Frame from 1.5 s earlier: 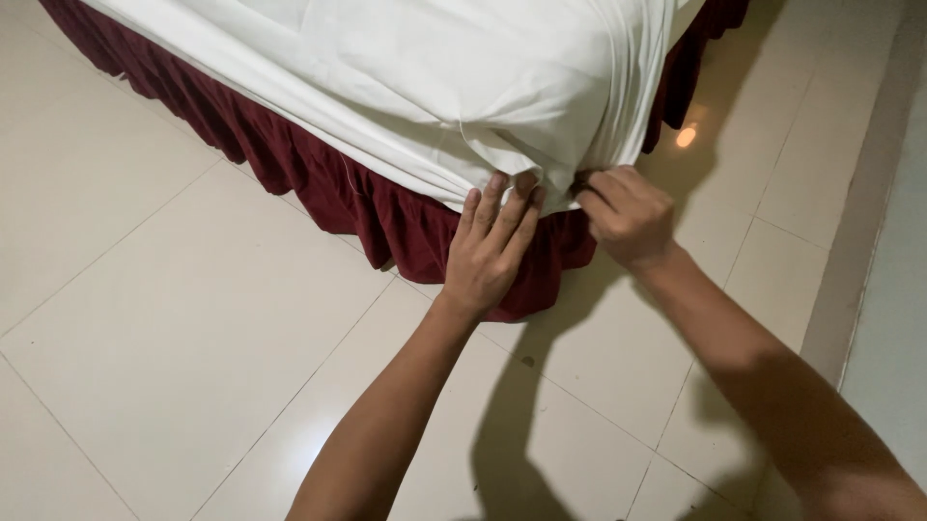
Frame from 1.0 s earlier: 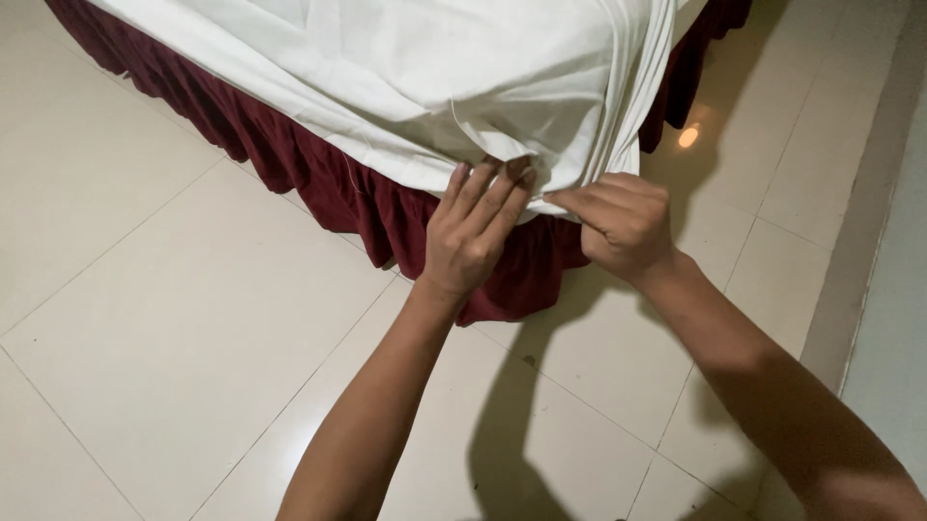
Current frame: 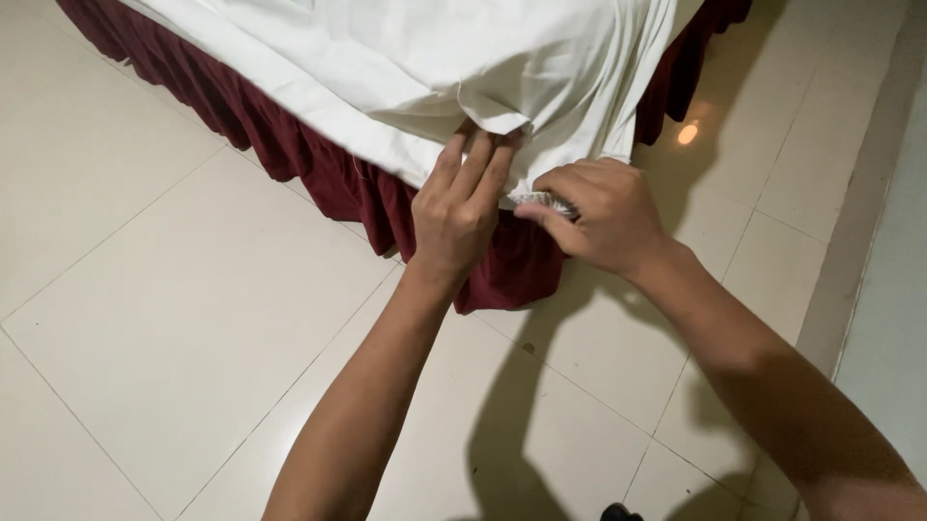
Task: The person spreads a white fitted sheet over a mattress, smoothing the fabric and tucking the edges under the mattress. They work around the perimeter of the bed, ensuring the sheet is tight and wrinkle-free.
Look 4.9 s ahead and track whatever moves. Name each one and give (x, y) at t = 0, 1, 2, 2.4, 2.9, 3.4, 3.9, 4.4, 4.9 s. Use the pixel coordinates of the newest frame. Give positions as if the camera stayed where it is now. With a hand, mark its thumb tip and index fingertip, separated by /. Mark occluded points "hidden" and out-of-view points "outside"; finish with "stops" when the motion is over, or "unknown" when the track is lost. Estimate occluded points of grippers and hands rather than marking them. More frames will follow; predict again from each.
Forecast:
white fitted sheet: (456, 69) (455, 88) (443, 77) (434, 85) (425, 78) (438, 47) outside outside hidden
left hand: (494, 162)/(504, 136) (505, 208)/(509, 178) (517, 239)/(507, 174) (507, 210)/(508, 158) (540, 219)/(542, 171) (544, 198)/(542, 135) (594, 16)/outside outside unknown
right hand: (522, 211)/(543, 196) (553, 191)/(579, 208) (570, 215)/(552, 183) (581, 171)/(556, 142) (563, 190)/(558, 172) (620, 143)/(586, 113) outside outside outside

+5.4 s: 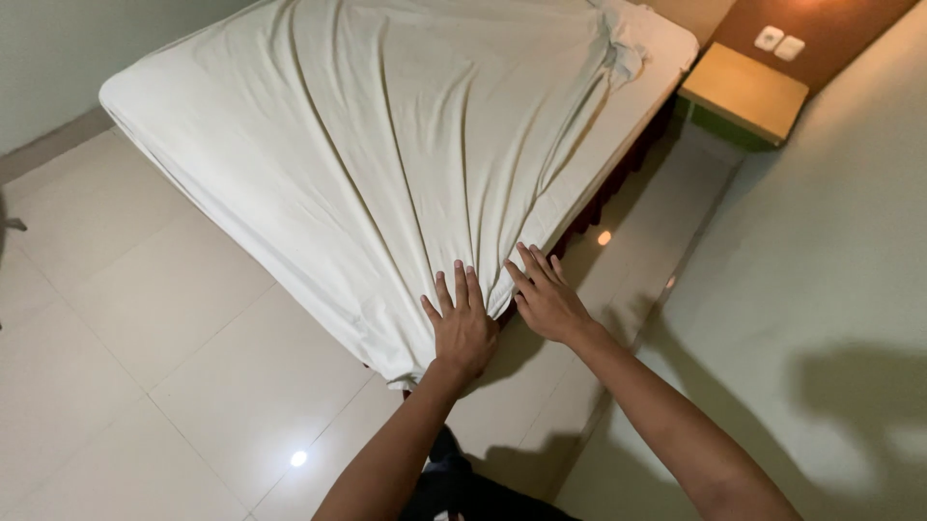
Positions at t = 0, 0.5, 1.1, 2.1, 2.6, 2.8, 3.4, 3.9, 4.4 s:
white fitted sheet: (384, 152) (400, 125) (450, 107) (443, 193) (461, 207) (461, 212) (464, 224) (465, 232) (464, 237)
left hand: (489, 323)/(467, 272) (494, 286)/(470, 242) (524, 268)/(487, 242) (467, 260)/(453, 238) (505, 259)/(496, 239) (502, 276)/(493, 258) (506, 297)/(492, 281) (506, 312)/(493, 295) (489, 338)/(481, 318)
right hand: (517, 295)/(509, 263) (530, 258)/(510, 227) (538, 239)/(510, 226) (475, 223)/(454, 223) (512, 234)/(500, 232) (528, 243)/(513, 242) (530, 262)/(512, 259) (536, 274)/(522, 267) (539, 269)/(525, 266)

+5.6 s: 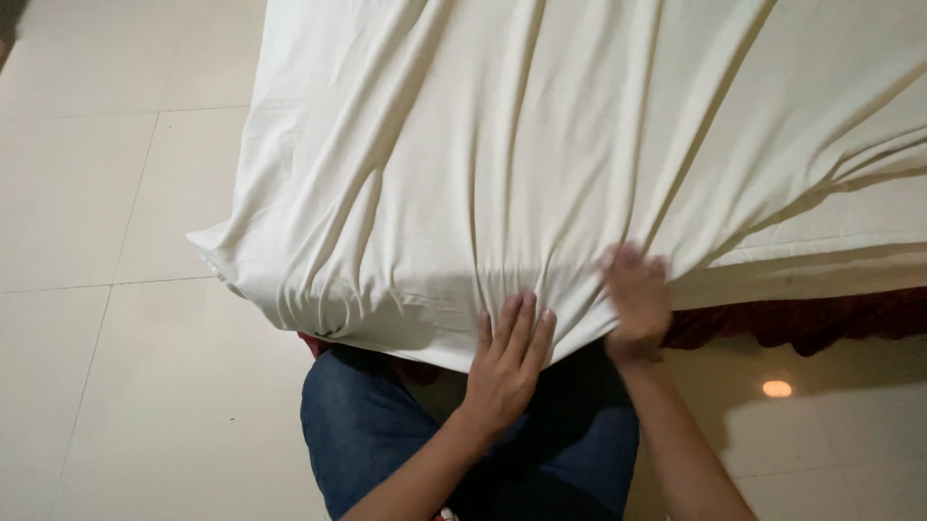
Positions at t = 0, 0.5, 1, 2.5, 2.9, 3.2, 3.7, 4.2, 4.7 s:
white fitted sheet: (521, 152) (514, 142) (515, 141) (589, 96) (638, 99) (671, 112) (716, 137) (698, 148) (681, 152)
left hand: (538, 344)/(547, 308) (552, 308)/(570, 263) (574, 292)/(589, 249) (650, 255)/(650, 213) (697, 253)/(697, 211) (719, 257)/(723, 217) (717, 280)/(732, 240) (747, 283)/(751, 242) (740, 304)/(745, 263)
right hand: (618, 302)/(604, 260) (592, 276)/(588, 255) (658, 264)/(637, 239) (697, 244)/(679, 220) (731, 224)/(717, 203) (764, 231)/(746, 207) (851, 262)/(827, 242) (845, 248)/(827, 224) (850, 291)/(831, 269)

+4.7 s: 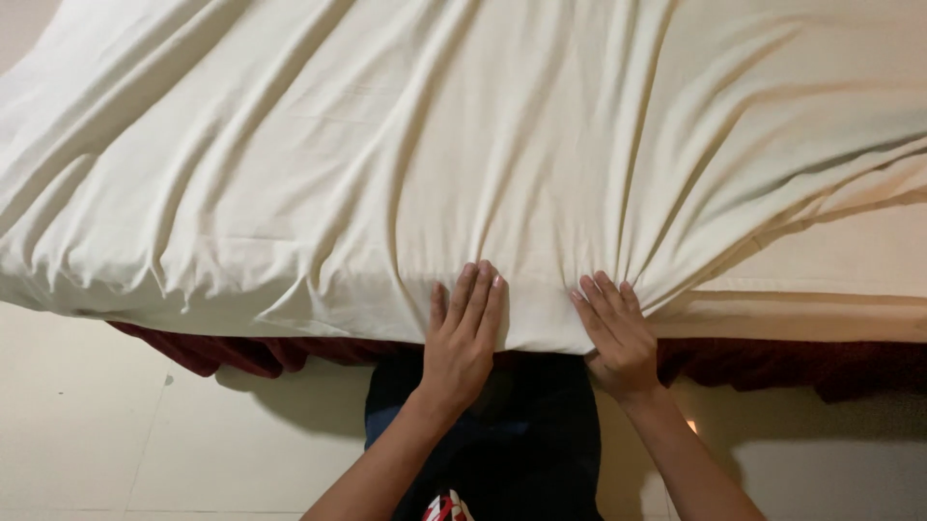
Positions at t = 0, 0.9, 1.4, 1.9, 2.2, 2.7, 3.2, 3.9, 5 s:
white fitted sheet: (435, 152) (443, 166) (445, 171) (445, 170) (456, 167) (462, 160) (472, 166) (470, 163) (479, 167)
left hand: (489, 316)/(494, 274) (550, 337)/(560, 295) (507, 362)/(493, 304) (473, 326)/(492, 297) (541, 347)/(541, 307) (584, 325)/(599, 293) (591, 315)/(616, 278) (532, 329)/(548, 298) (549, 345)/(562, 311)
right hand: (601, 317)/(578, 290) (608, 343)/(587, 309) (643, 330)/(646, 280) (599, 328)/(599, 317) (639, 340)/(626, 329) (634, 272)/(620, 248) (669, 293)/(668, 279) (731, 328)/(717, 304) (652, 342)/(641, 309)

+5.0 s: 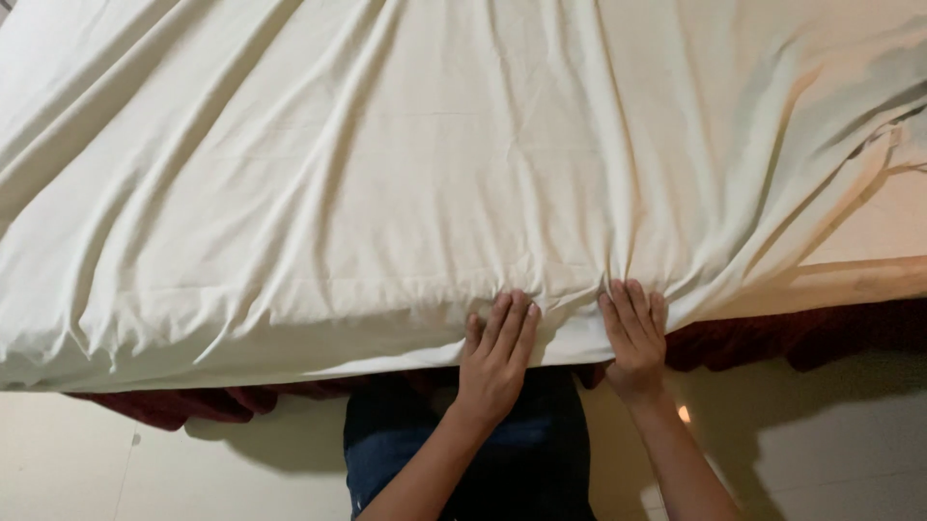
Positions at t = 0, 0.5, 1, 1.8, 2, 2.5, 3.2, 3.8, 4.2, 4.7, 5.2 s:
white fitted sheet: (435, 174) (443, 175) (440, 169) (422, 146) (410, 144) (437, 155) (539, 126) (548, 110) (541, 101) (530, 114) (563, 111)
left hand: (522, 337)/(530, 303) (546, 371)/(545, 305) (545, 349)/(533, 299) (493, 337)/(490, 302) (498, 339)/(479, 290) (509, 325)/(504, 264) (530, 312)/(509, 254) (631, 294)/(616, 219) (610, 291)/(627, 223) (635, 297)/(628, 217) (649, 276)/(644, 225)
right hand: (619, 324)/(605, 292) (601, 352)/(603, 304) (574, 323)/(598, 279) (566, 321)/(592, 279) (530, 327)/(573, 263) (550, 322)/(572, 254) (614, 314)/(644, 256) (641, 305)/(645, 219) (650, 297)/(646, 222) (652, 293)/(646, 209) (676, 295)/(675, 211)

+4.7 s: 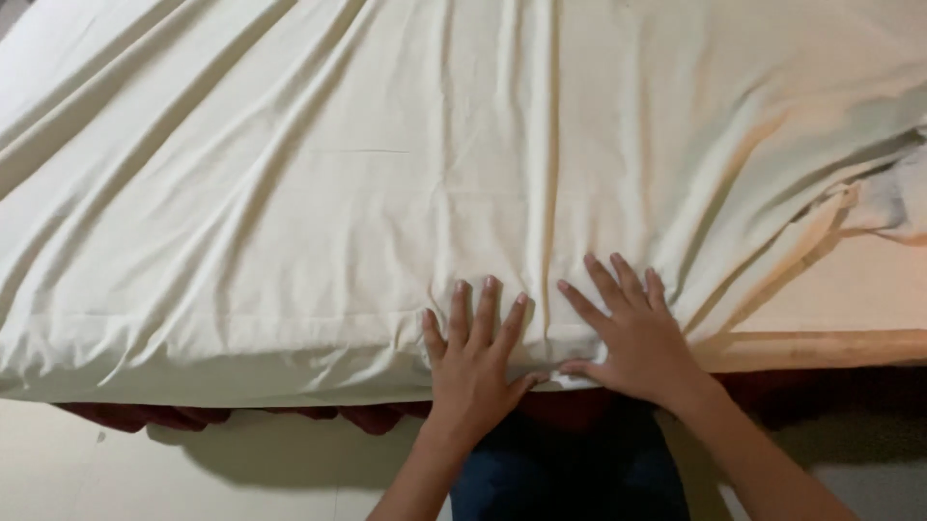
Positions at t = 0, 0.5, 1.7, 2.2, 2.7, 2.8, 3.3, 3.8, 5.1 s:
white fitted sheet: (435, 181) (463, 182) (509, 179) (519, 172) (512, 185) (510, 184) (518, 180) stops
left hand: (538, 374)/(525, 294) (557, 351)/(547, 300) (577, 339)/(571, 281) (573, 308)/(584, 261) (585, 354)/(603, 310) (580, 361)/(590, 316) (613, 390)/(600, 310) (606, 338)/(574, 278) (590, 342)/(592, 295)
right hand: (560, 368)/(557, 281) (582, 374)/(581, 288) (627, 298)/(600, 265) (635, 281)/(611, 253) (652, 351)/(613, 322) (643, 361)/(614, 338) (631, 368)/(616, 319) (617, 338)/(622, 269) (630, 357)/(620, 296)

